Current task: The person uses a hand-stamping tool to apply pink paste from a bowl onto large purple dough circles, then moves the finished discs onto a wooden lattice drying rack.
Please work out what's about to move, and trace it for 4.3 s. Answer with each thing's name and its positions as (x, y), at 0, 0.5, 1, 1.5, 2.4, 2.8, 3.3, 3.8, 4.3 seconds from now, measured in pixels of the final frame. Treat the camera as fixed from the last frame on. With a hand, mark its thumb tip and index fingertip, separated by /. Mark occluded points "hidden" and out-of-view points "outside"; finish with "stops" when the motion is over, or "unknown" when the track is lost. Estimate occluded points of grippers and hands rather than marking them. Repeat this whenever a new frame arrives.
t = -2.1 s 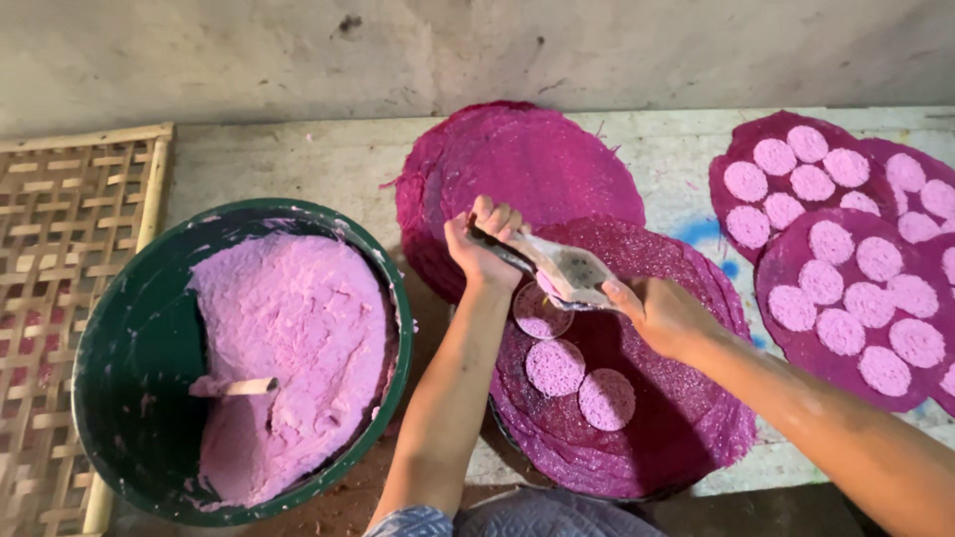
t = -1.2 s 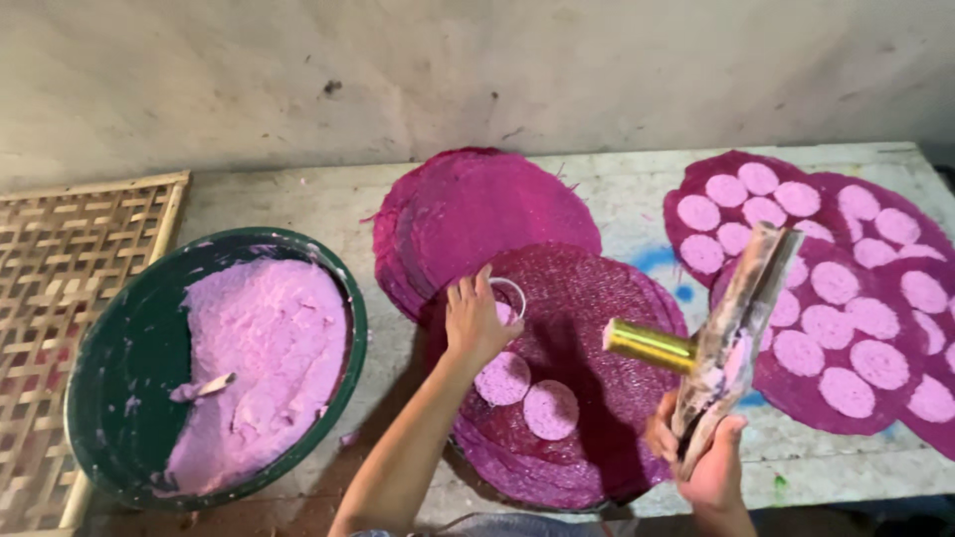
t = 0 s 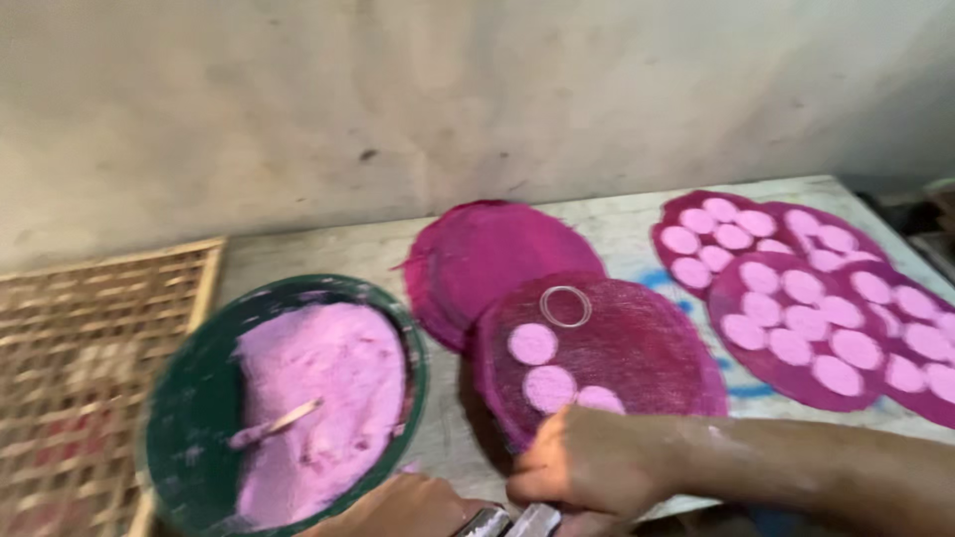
wooden hand press with brass barrel and plunger: (510, 524) (193, 505) (253, 438) (246, 438) (259, 427) (234, 417) (227, 418) (239, 416) (151, 417)
left hand: (472, 518)/(481, 479) outside/(195, 508) (229, 506)/(255, 475) (216, 503)/(243, 476) (231, 482)/(250, 472) (226, 461)/(240, 451) (226, 465)/(232, 453) (238, 467)/(245, 442) (178, 449)/(169, 433)
right hand: outside/(548, 500) outside/(369, 509) (229, 451)/(189, 418) (258, 432)/(175, 457) (273, 428)/(261, 404) (476, 382)/(470, 379) (463, 438)/(452, 411) (314, 423)/(261, 425) (256, 394)/(201, 368)

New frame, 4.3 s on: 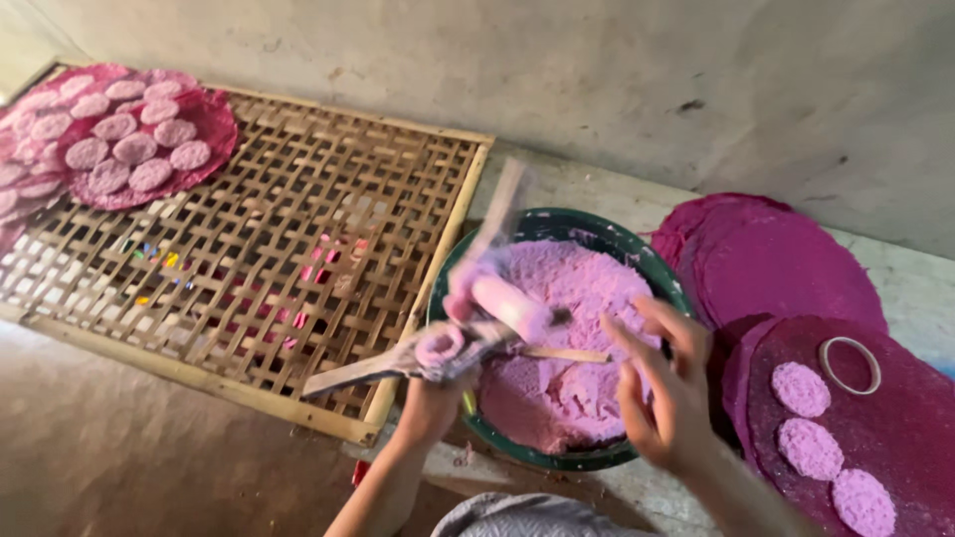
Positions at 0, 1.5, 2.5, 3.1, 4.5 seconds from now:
wooden hand press with brass barrel and plunger: (460, 321) (460, 289) (499, 282) (500, 260) (509, 331)
wooden dough spatula: (555, 354) (573, 403) (553, 324) (564, 334) (591, 358)
left hand: (473, 361)/(471, 343) (475, 306)/(465, 290) (509, 300)/(496, 271) (511, 285)/(491, 248) (535, 361)/(535, 323)
right hand: (632, 365)/(611, 323) (649, 416)/(607, 397) (577, 358)/(566, 326) (607, 376)/(588, 349) (578, 379)/(574, 366)

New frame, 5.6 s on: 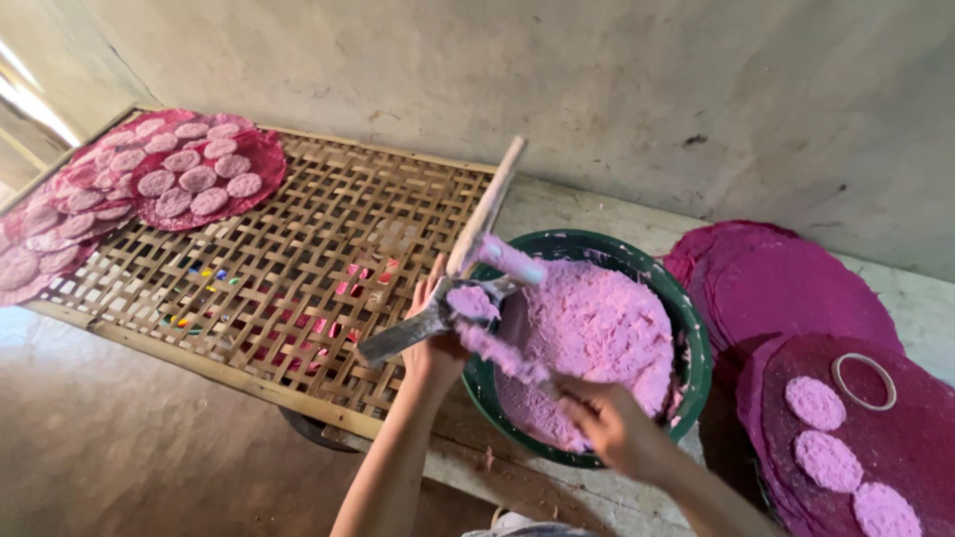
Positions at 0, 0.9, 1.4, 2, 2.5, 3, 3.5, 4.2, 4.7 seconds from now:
wooden hand press with brass barrel and plunger: (466, 283) (767, 447) outside outside outside outside outside (926, 423) (888, 416)
small ring mold: (864, 382) (864, 382) (864, 382) (864, 382) (864, 382) (836, 423) stops
wooden dough spatula: (519, 365) (529, 416) stops
stack of purple round mats with pink discs: (862, 440) (862, 440) (862, 440) (914, 506) (892, 495) (893, 453) stops
left hand: (483, 306)/(449, 262) (681, 490)/(704, 475) outside (858, 379)/(827, 345) (776, 423)/(758, 401) (800, 475)/(813, 429) (854, 389)/(863, 369) (814, 320)/(839, 310) (762, 316)/(780, 323)
right hand: (563, 401)/(544, 373) (930, 447)/(919, 342) outside outside outside outside outside outside outside

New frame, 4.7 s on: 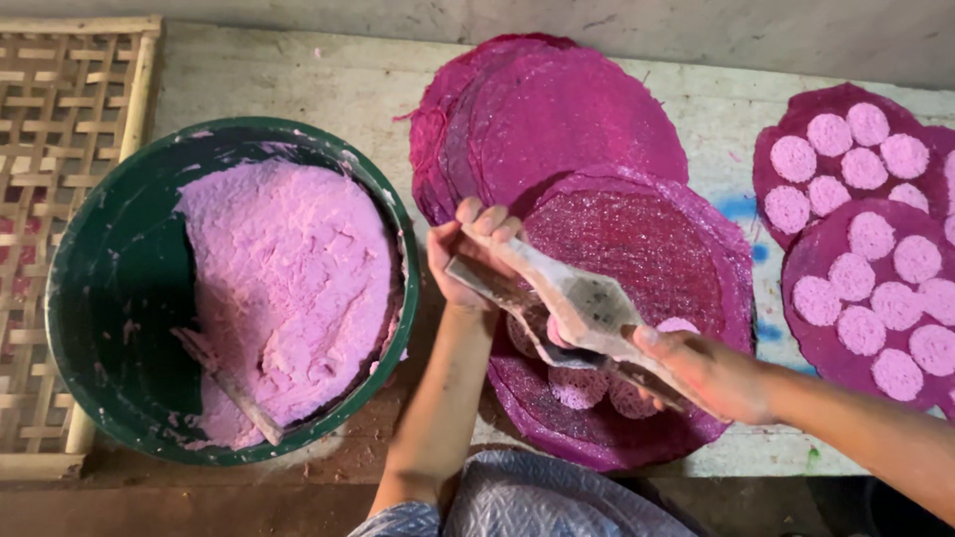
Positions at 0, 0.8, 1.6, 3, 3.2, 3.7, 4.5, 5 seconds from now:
wooden hand press with brass barrel and plunger: (575, 313) (582, 315) (608, 300) (591, 249) (573, 252) (579, 233) (584, 234) (667, 242)
left hand: (445, 222)/(463, 227) (456, 214)/(484, 221) (487, 200)/(534, 191) (460, 156)/(496, 164) (450, 165)/(480, 174) (470, 151)/(492, 162) (474, 151)/(498, 164) (561, 253)/(553, 204)
right hand: (644, 331)/(651, 396) (641, 330)/(639, 388) (683, 350)/(627, 355) (649, 257)/(657, 317) (626, 262)/(639, 316) (629, 247)/(629, 276) (626, 245)/(643, 287) (723, 302)/(665, 290)

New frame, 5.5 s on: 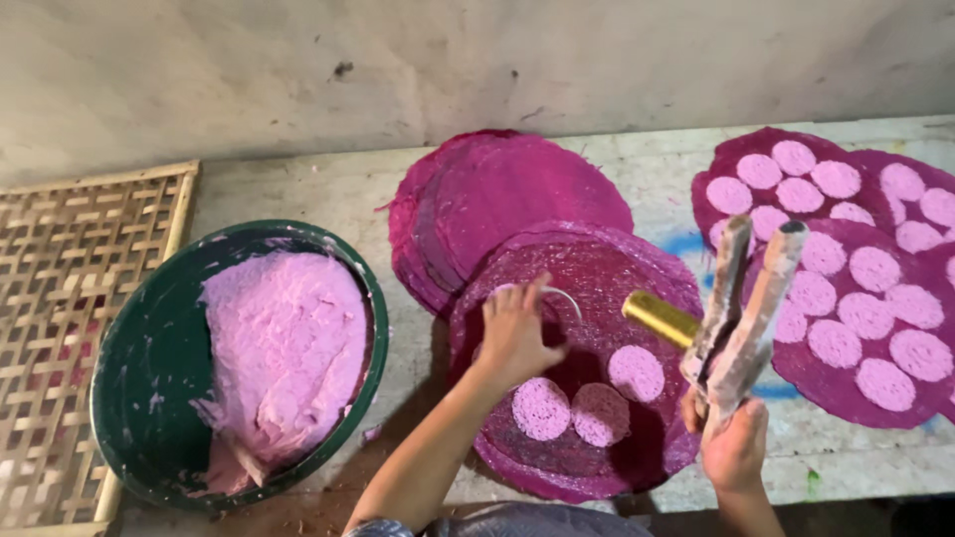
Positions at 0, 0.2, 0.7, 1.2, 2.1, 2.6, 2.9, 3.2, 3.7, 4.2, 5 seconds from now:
wooden hand press with brass barrel and plunger: (728, 351) (755, 369) (519, 442) outside (79, 443) (78, 442) (85, 388) (42, 383) (62, 374) (1, 379) (32, 361)
small ring mold: (554, 315) (567, 341) (541, 355) stops
wooden dough spatula: (233, 445) (233, 445) (233, 445) (233, 445) (233, 445) (233, 445) (233, 445) (187, 429) (173, 432) (155, 435) (95, 376)
left hand: (571, 349)/(540, 274) (573, 382)/(556, 334) (518, 414)/(518, 358) outside/(284, 510) (61, 517)/(93, 488) (61, 503)/(94, 481) (87, 454)/(104, 432) (87, 403)/(83, 396) (107, 393)/(106, 395) (23, 388)/outside (61, 384)/(55, 373)
right hand: (763, 402)/(691, 390) (790, 430)/(717, 401) (578, 496)/(581, 436) outside (67, 462)/outside (92, 453)/outside (112, 410)/(81, 381) (218, 465)/(220, 431) (212, 362)/(226, 362) (182, 426)/(178, 421) (158, 373)/(106, 359)

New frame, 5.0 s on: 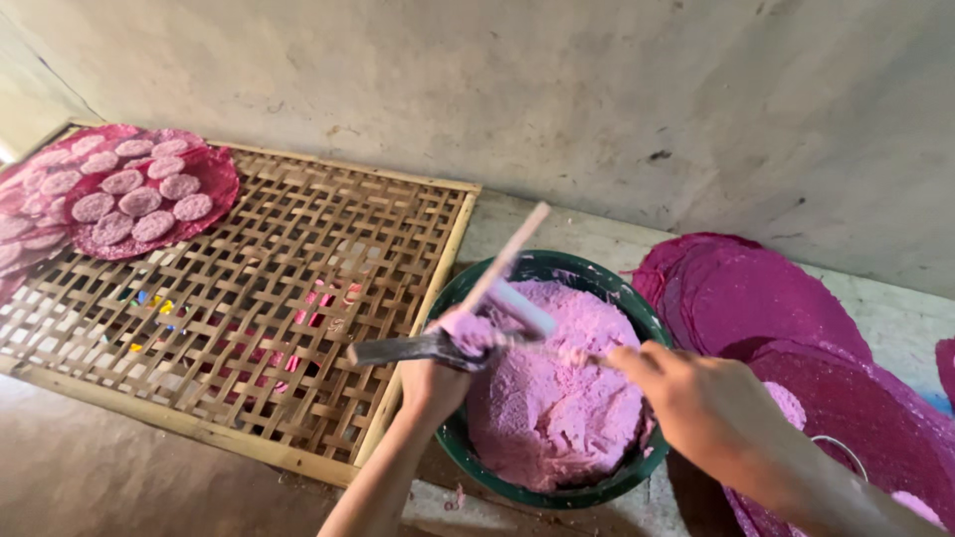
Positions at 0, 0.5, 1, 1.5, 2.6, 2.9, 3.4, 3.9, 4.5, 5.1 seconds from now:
wooden hand press with brass barrel and plunger: (477, 321) (490, 298) (513, 335) (476, 360) (491, 296) (427, 271) (791, 472) outside outside outside
small ring mold: (837, 462) (837, 462) (837, 462) (837, 462) (837, 462) (837, 462) (837, 462) (837, 462) (843, 470) outside
wooden dough spatula: (555, 354) (561, 342) (568, 365) (545, 386) (532, 359) (532, 396) (527, 409) stops
left hand: (501, 348)/(483, 336) (496, 337)/(455, 275) (513, 354)/(494, 309) (475, 369)/(489, 348) (493, 324)/(477, 293) (447, 308)/(444, 286) (713, 508)/(720, 488) outside (823, 486)/(828, 458) (902, 401)/(942, 383)
right hand: (650, 373)/(599, 346) (593, 392)/(577, 363) (599, 376)/(585, 370) (625, 406)/(603, 386) (556, 385)/(546, 366) (581, 431)/(567, 395) (947, 495)/(950, 380) outside outside outside

